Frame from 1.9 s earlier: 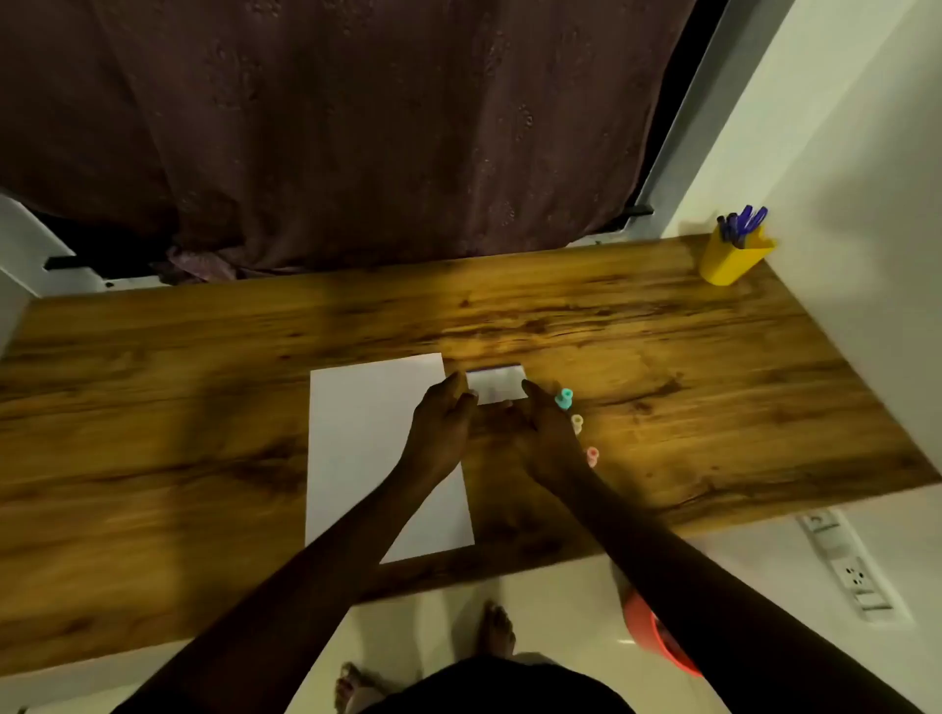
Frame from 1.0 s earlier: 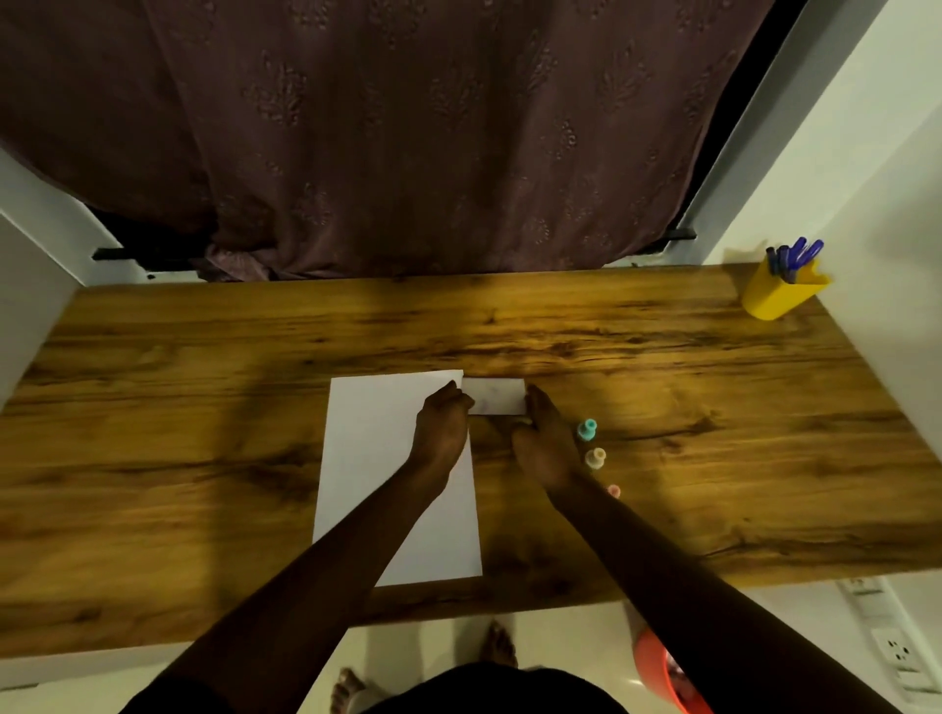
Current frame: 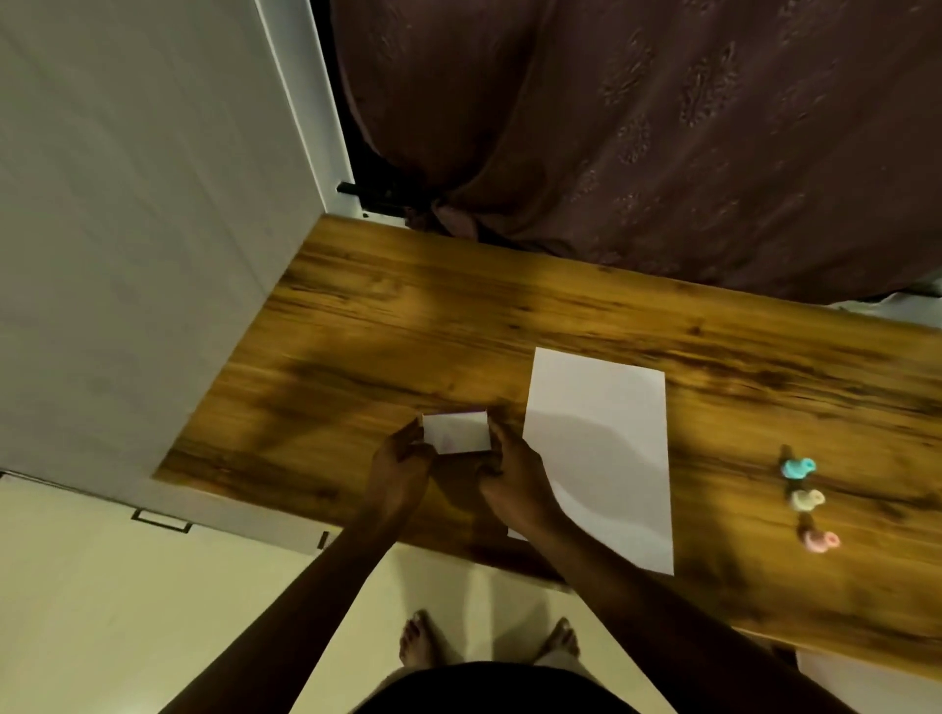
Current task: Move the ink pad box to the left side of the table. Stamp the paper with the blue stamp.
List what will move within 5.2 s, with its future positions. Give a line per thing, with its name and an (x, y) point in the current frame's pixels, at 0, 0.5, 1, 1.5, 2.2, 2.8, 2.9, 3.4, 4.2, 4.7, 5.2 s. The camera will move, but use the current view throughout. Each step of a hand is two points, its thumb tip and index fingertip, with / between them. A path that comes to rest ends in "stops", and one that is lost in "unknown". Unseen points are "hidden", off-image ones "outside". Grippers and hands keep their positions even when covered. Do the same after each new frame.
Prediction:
small blue stamp: (798, 468) (798, 468) (798, 468) (798, 468) (798, 468) (798, 468) (798, 468) (798, 468) (789, 455) (746, 416) (629, 398)
blue stamp cap: hidden hidden hidden hidden hidden hidden hidden hidden hidden (743, 412) (562, 373)
left hand: (427, 450)/(427, 436) (427, 466)/(428, 432) (424, 457)/(430, 432) (415, 420)/(423, 426) (410, 432)/(426, 421) (441, 411)/(443, 396) (475, 407)/(477, 393) (674, 432)/(673, 416) (752, 450)/(745, 431) (737, 425)/(735, 401) (564, 382)/(564, 375)
right hand: (478, 460)/(492, 410) (489, 459)/(484, 430) (488, 456)/(480, 430) (486, 411)/(483, 411) (487, 414)/(485, 402) (522, 403)/(520, 399) (550, 400)/(545, 393) (738, 432)/(734, 424) (801, 451)/(809, 460) (775, 401)/(758, 412) (638, 401)/(636, 381)

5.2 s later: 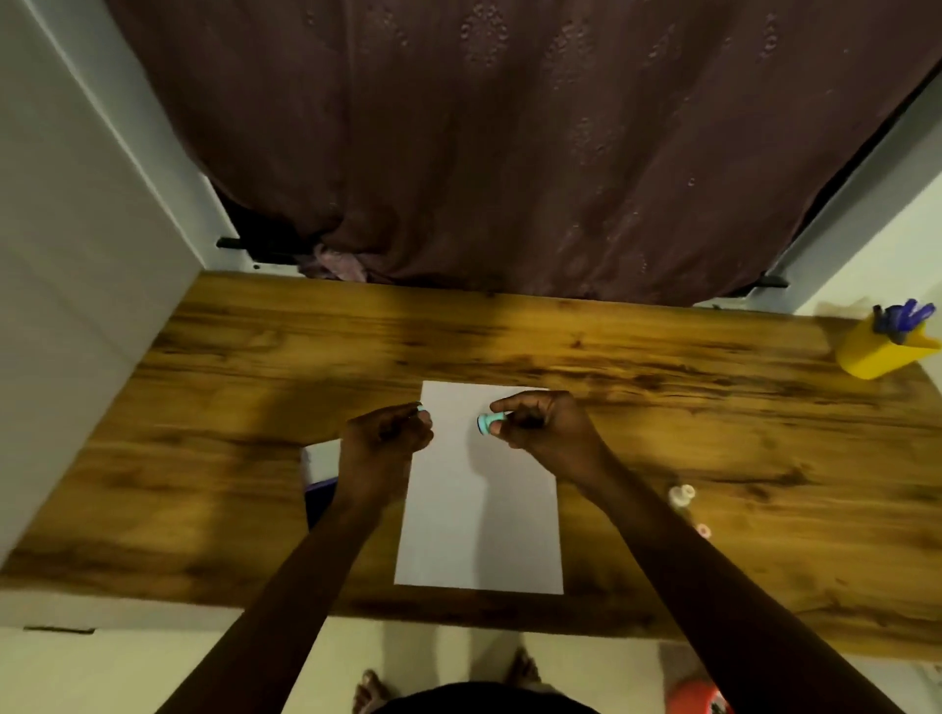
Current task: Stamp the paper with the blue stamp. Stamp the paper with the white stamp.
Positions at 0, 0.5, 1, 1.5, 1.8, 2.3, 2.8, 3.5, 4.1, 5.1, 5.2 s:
small blue stamp: (490, 424) (352, 487) (351, 495) (352, 478) (427, 390) (431, 386) (431, 392) (436, 392) (491, 441) (608, 505) (608, 508)
blue stamp cap: (421, 409) (274, 442) (284, 434) (299, 429) (320, 427) (327, 424) (335, 425) (386, 425) (476, 440) hidden hidden
left hand: (423, 417)/(424, 410) (277, 449)/(279, 442) (285, 446)/(285, 435) (302, 436)/(301, 424) (320, 438)/(321, 427) (327, 437)/(331, 425) (339, 434)/(340, 425) (386, 436)/(390, 423) (472, 458)/(476, 430) (549, 490)/(550, 473) (553, 489)/(555, 471)
right hand: (492, 427)/(493, 407) (346, 490)/(353, 470) (350, 509)/(352, 492) (342, 484)/(352, 465) (416, 394)/(429, 393) (422, 390)/(434, 378) (425, 398)/(437, 382) (441, 392)/(433, 390) (493, 451)/(484, 433) (608, 508)/(614, 493) (608, 510)/(612, 494)

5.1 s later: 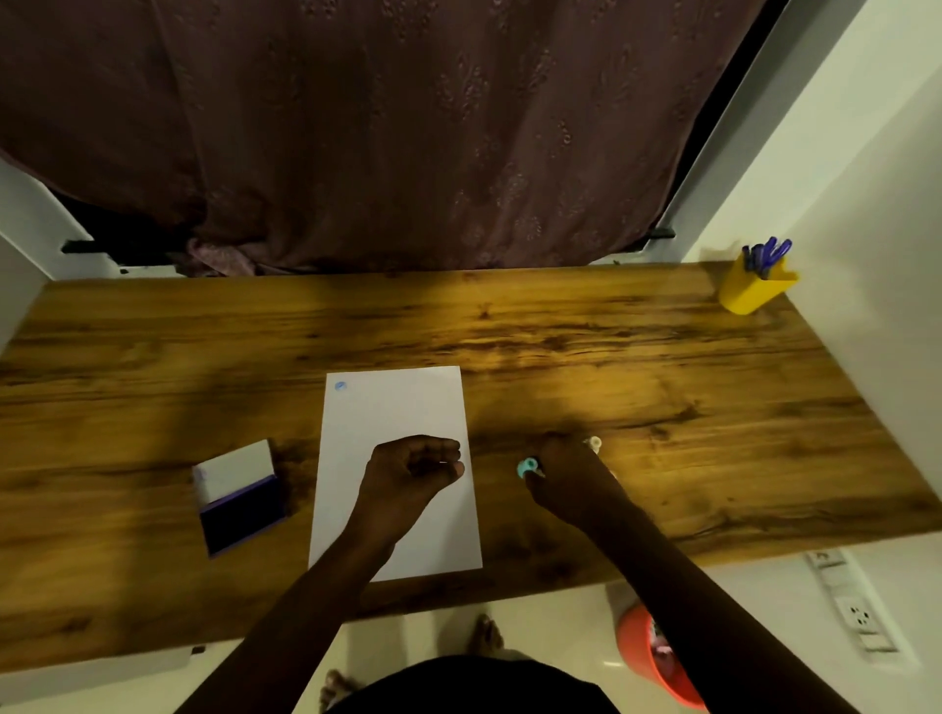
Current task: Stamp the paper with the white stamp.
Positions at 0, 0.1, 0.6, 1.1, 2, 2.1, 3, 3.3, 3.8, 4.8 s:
small white stamp: (593, 443) (593, 443) (573, 429) (552, 414) (378, 436) (349, 451) (224, 529) (229, 529) (223, 491) (362, 381)
white stamp cap: hidden hidden hidden hidden (306, 443) (262, 451) (115, 513) (131, 514) (156, 489) (244, 464)
left hand: (461, 465)/(460, 447) (465, 463)/(465, 445) (471, 451)/(474, 436) (476, 444)/(477, 423) (309, 450)/(312, 439) (263, 461)/(265, 452) (115, 526)/(124, 516) (133, 526)/(140, 514) (159, 498)/(167, 488) (242, 475)/(242, 463)
right hand: (526, 471)/(532, 455) (527, 473)/(531, 456) (574, 427)/(588, 417) (555, 399)/(566, 426) (370, 445)/(372, 421) (337, 460)/(342, 446) (220, 534)/(223, 501) (235, 534)/(236, 507) (210, 504)/(228, 495) (355, 380)/(367, 371)

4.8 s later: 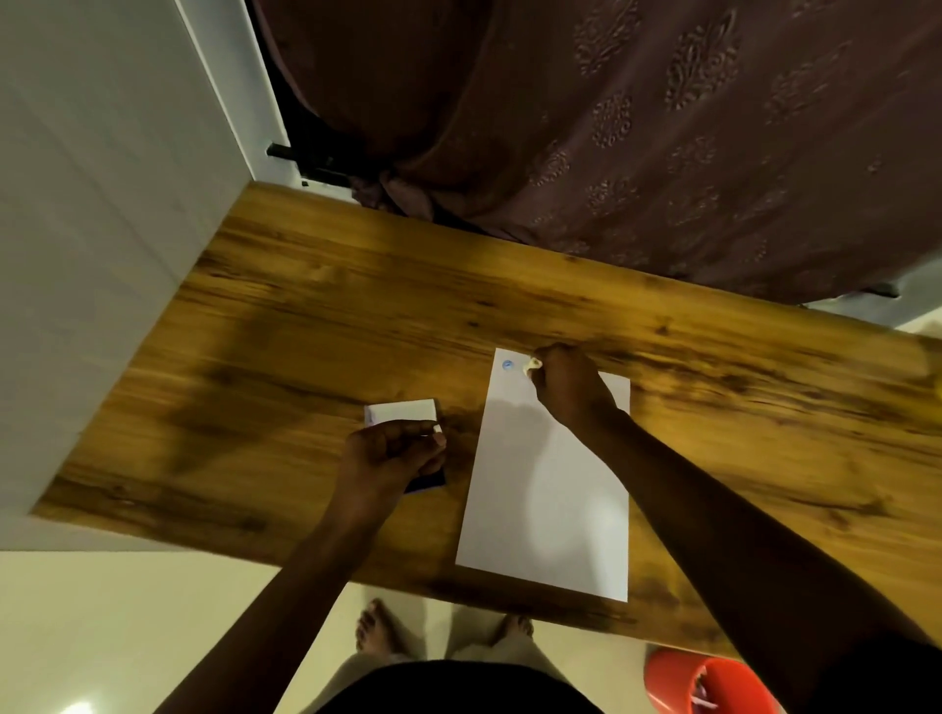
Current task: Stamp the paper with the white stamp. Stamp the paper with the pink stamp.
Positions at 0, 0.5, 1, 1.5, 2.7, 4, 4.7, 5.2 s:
small white stamp: (531, 367) (533, 365) (579, 384) (600, 473) (699, 550) stops
small pink stamp: (775, 556) (775, 556) (775, 556) (775, 556) (775, 556) (741, 498) (571, 472) (421, 477)
white stamp cap: (437, 430) (444, 426) (498, 434) (583, 467) hidden hidden hidden hidden
pink stamp cap: hidden hidden hidden hidden hidden hidden (504, 455) (334, 459)
left hand: (437, 441)/(433, 426) (444, 440)/(439, 424) (498, 448)/(504, 432) (577, 478)/(579, 452) (662, 518)/(668, 500) (700, 511)/(701, 480) (508, 472)/(504, 450) (333, 471)/(336, 459)
right hand: (532, 367)/(541, 358) (527, 369)/(543, 354) (586, 386)/(577, 381) (600, 481)/(591, 466) (697, 553)/(699, 543) (759, 494)/(740, 493) (564, 477)/(569, 459) (411, 477)/(422, 466)

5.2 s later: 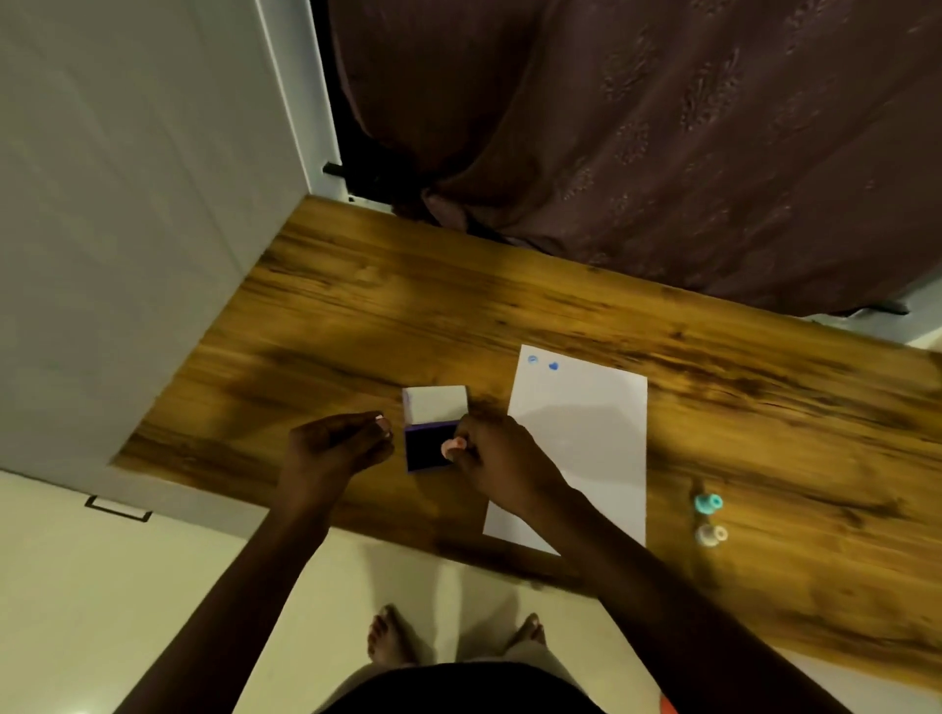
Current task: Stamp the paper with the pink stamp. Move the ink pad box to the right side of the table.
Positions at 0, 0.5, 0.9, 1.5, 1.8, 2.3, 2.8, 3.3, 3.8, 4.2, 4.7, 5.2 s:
small pink stamp: (453, 448) (416, 444) (413, 444) (480, 380) (586, 364) (574, 365) (573, 363) (636, 347) (678, 481) (694, 509) (717, 565) (716, 571)
pink stamp cap: (380, 421) (349, 425) (359, 418) (416, 397) (457, 407) (466, 407) (474, 411) (524, 416) (653, 468) (680, 502) hidden hidden
left hand: (379, 431)/(381, 422) (350, 435)/(354, 425) (363, 426)/(366, 417) (417, 407)/(419, 399) (460, 417)/(459, 408) (469, 418)/(459, 405) (477, 424)/(463, 399) (524, 432)/(531, 410) (652, 485)/(664, 452) (679, 513)/(687, 483) (698, 567)/(702, 535) (663, 535)/(665, 514)
right hand: (446, 446)/(454, 439) (418, 447)/(420, 434) (428, 448)/(428, 453) (475, 383)/(488, 382) (584, 363)/(590, 365) (574, 362)/(584, 359) (572, 366)/(583, 356) (638, 347)/(627, 351) (682, 481)/(671, 468) (704, 512)/(688, 500) (732, 563)/(720, 559) (718, 572)/(722, 580)

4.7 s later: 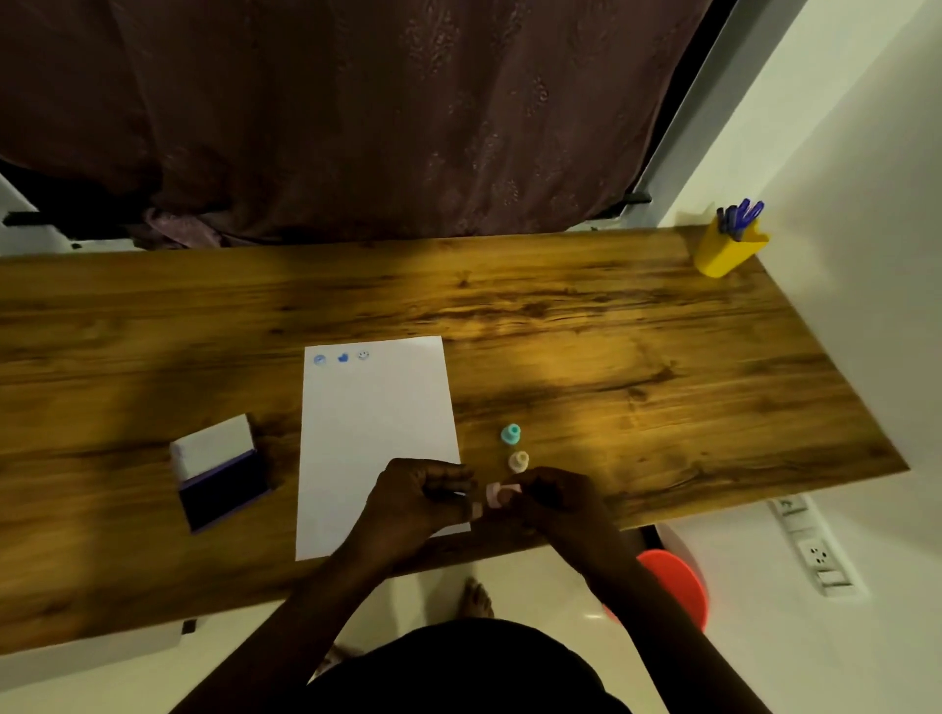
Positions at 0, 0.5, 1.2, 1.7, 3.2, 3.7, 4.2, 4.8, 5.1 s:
ink pad box with white lid: (219, 471) (219, 471) (219, 471) (219, 471) (220, 489) (225, 497) (221, 494) (276, 426) (405, 386)
small pink stamp: (500, 495) (527, 492) hidden hidden (522, 494) stops
left hand: (484, 505)/(482, 473) (458, 486)/(454, 465) (329, 480)/(321, 463) (165, 505)/(156, 500) (166, 507)/(173, 486) (170, 515)/(158, 508) (177, 512)/(167, 508) (239, 448)/(232, 433) (372, 398)/(360, 375)
right hand: (505, 489)/(502, 489) (525, 494)/(531, 499) (404, 448)/(406, 446) (256, 439)/(267, 433) (265, 445)/(252, 448) (254, 473)/(253, 457) (252, 472)/(250, 458) (316, 409)/(315, 388) (448, 383)/(443, 364)

